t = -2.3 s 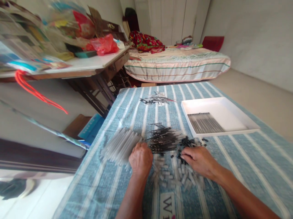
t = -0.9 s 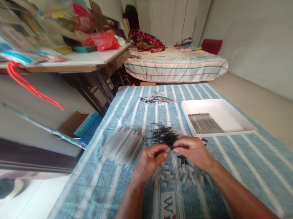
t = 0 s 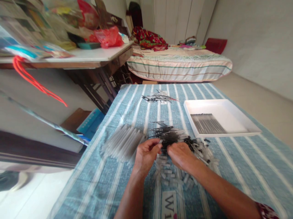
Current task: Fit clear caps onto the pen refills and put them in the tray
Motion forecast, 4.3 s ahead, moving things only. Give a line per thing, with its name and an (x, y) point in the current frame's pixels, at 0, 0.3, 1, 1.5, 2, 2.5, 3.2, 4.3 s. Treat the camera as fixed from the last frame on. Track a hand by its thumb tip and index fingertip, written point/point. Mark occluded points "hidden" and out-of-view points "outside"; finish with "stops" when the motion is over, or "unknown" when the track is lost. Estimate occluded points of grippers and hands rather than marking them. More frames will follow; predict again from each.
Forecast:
translucent pen barrel: (160, 143) (154, 140) (160, 143) (163, 147) (164, 147) (165, 147) (165, 149) (169, 151)
thin pen refill: hidden hidden (177, 138) (175, 140) (174, 142) (172, 142) hidden hidden
left hand: (162, 145)/(162, 142) (156, 142)/(155, 139) (162, 145)/(162, 140) (166, 150)/(167, 145) (167, 153)/(168, 148) (168, 151)/(169, 148) (169, 152)/(170, 148) (172, 154)/(173, 154)
right hand: (173, 154)/(172, 155) (176, 150)/(174, 149) (192, 139)/(188, 139) (192, 136)/(189, 138) (189, 136)/(187, 139) (179, 142)/(178, 146) (173, 147)/(170, 147) (172, 149)/(172, 151)

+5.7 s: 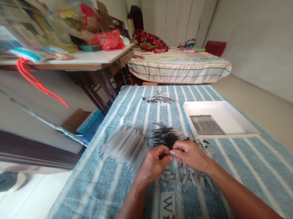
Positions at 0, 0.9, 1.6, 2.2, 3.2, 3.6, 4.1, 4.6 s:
translucent pen barrel: (169, 153) (161, 145) (156, 149) (158, 146) (161, 148) (164, 147) (187, 120) (217, 122)
clear pen cap: hidden hidden hidden (182, 153) (175, 155) (173, 153) hidden hidden
left hand: (172, 156)/(171, 158) (165, 147)/(163, 149) (156, 141)/(154, 140) (154, 140)/(151, 140) (158, 141)/(158, 144) (162, 142)/(162, 145) stops
right hand: (172, 151)/(175, 156) (183, 149)/(185, 153) (180, 157)/(177, 159) (182, 156)/(184, 155) (175, 156)/(175, 157) (173, 155)/(175, 157) (194, 129)/(193, 131) (222, 125)/(221, 125)

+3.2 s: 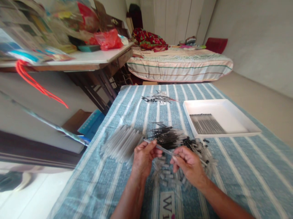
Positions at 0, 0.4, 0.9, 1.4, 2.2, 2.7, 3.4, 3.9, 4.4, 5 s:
translucent pen barrel: (160, 148) (163, 147) (187, 119) (218, 121) (219, 123) stops
translucent pen barrel: hidden hidden hidden hidden hidden hidden (144, 141) (150, 147) (156, 147) (159, 149)
left hand: (157, 141)/(157, 144) (161, 142)/(161, 145) (162, 141)/(163, 144) (163, 141)/(163, 145) (150, 137)/(150, 139) (144, 140)/(145, 141) (148, 150)/(148, 155) (155, 146)/(155, 148) (157, 147)/(158, 148) (162, 151)/(163, 151)
right hand: (174, 156)/(175, 157) (173, 154)/(175, 156) (194, 128)/(193, 130) (223, 124)/(222, 124) (223, 124)/(224, 127) (223, 125)/(226, 128) (189, 141)/(189, 145) (177, 152)/(175, 152) (182, 148)/(178, 146) (181, 142)/(178, 144)

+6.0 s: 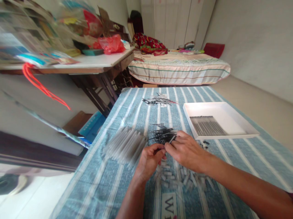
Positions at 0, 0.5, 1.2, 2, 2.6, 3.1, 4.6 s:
translucent pen barrel: (163, 149) (163, 145) (167, 147) (166, 149) (166, 149) (166, 150) (174, 157)
left hand: (166, 150)/(168, 151) (163, 148)/(164, 142) (167, 150)/(168, 147) (169, 151)/(169, 149) (170, 151)/(170, 152) (170, 151)/(169, 152) (179, 162)/(177, 162)
right hand: (172, 147)/(171, 148) (186, 151)/(188, 153) (174, 146)/(171, 149) (172, 146)/(169, 146) (172, 148)/(168, 148) (172, 149)/(168, 151) (177, 154)/(183, 163)

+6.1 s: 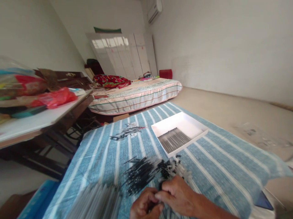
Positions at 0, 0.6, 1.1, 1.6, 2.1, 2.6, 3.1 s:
translucent pen barrel: hidden hidden hidden hidden (137, 183) (131, 184) (133, 186)
clear pen cap: hidden hidden hidden hidden hidden (158, 177) (153, 181)
right hand: (158, 197)/(166, 205) (160, 194)/(168, 202) (162, 189)/(174, 198) (158, 185)/(161, 189) (166, 182)/(167, 184) (160, 181)/(157, 179) (154, 182)/(158, 180)

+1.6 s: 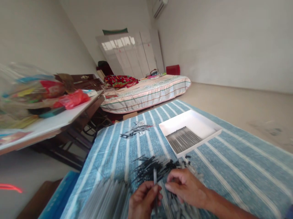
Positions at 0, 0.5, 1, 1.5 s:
clear pen cap: hidden hidden (167, 177) (161, 181)
right hand: (167, 186)/(169, 191) (175, 182)/(175, 184) (169, 181)/(165, 179) (162, 183)/(166, 181)

